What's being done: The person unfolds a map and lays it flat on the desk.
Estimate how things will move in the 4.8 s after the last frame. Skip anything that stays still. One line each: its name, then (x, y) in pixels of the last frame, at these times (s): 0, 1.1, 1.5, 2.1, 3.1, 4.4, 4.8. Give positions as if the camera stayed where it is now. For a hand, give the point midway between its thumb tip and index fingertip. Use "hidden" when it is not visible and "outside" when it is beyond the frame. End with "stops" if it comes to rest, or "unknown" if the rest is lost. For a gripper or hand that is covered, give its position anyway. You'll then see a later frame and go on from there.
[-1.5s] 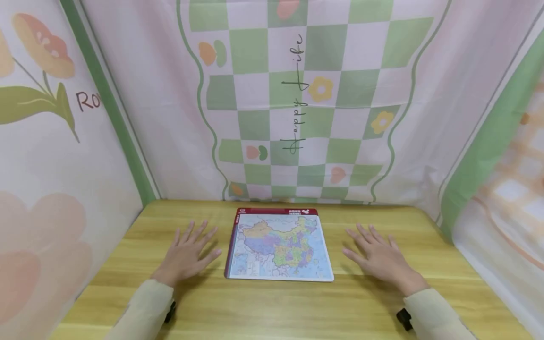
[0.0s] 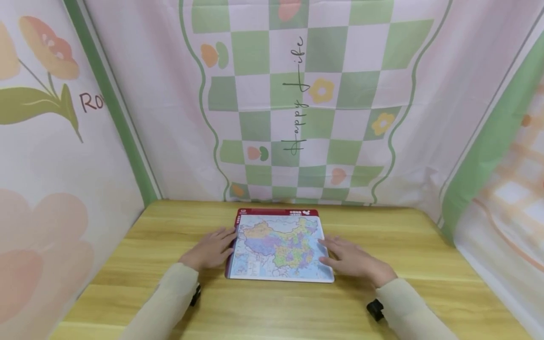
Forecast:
folding map with red border: (280, 245) (280, 244) (281, 246) (280, 249) (281, 254) stops
left hand: (248, 241) (250, 247) (252, 252) (257, 267) (267, 280) (283, 291) (278, 275)
right hand: (330, 248) (328, 251) (328, 250) (326, 245) (324, 240) (318, 233) (320, 240)

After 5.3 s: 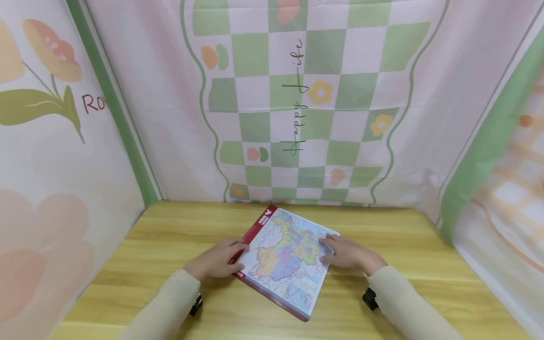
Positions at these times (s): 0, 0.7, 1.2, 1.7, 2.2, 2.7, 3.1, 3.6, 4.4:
left hand: (258, 255) (256, 255) (257, 257) (258, 263) (259, 267) (262, 273) (265, 275) (265, 274) (250, 246)
right hand: (331, 249) (338, 256) (337, 253) (335, 247) (332, 240) (329, 235) (327, 232) (326, 231) (337, 240)

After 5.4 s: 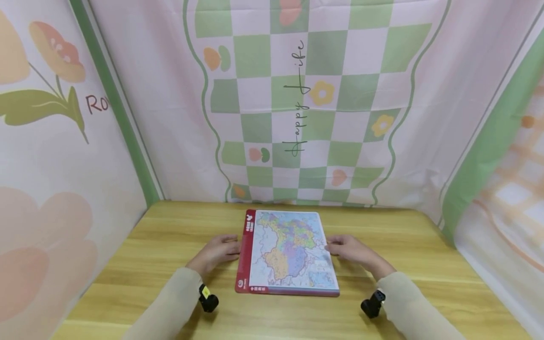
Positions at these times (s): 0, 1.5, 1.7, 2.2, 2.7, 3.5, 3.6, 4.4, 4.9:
folding map with red border: (286, 251) (291, 248) (291, 247) (290, 246) (291, 245) (293, 243) (295, 243) (298, 237) (298, 237)
left hand: (251, 241) (252, 243) (251, 243) (245, 243) (238, 243) (227, 242) (226, 242) (210, 240) (200, 237)
right hand: (337, 244) (340, 237) (343, 236) (347, 237) (353, 236) (362, 234) (365, 234) (382, 234) (394, 239)

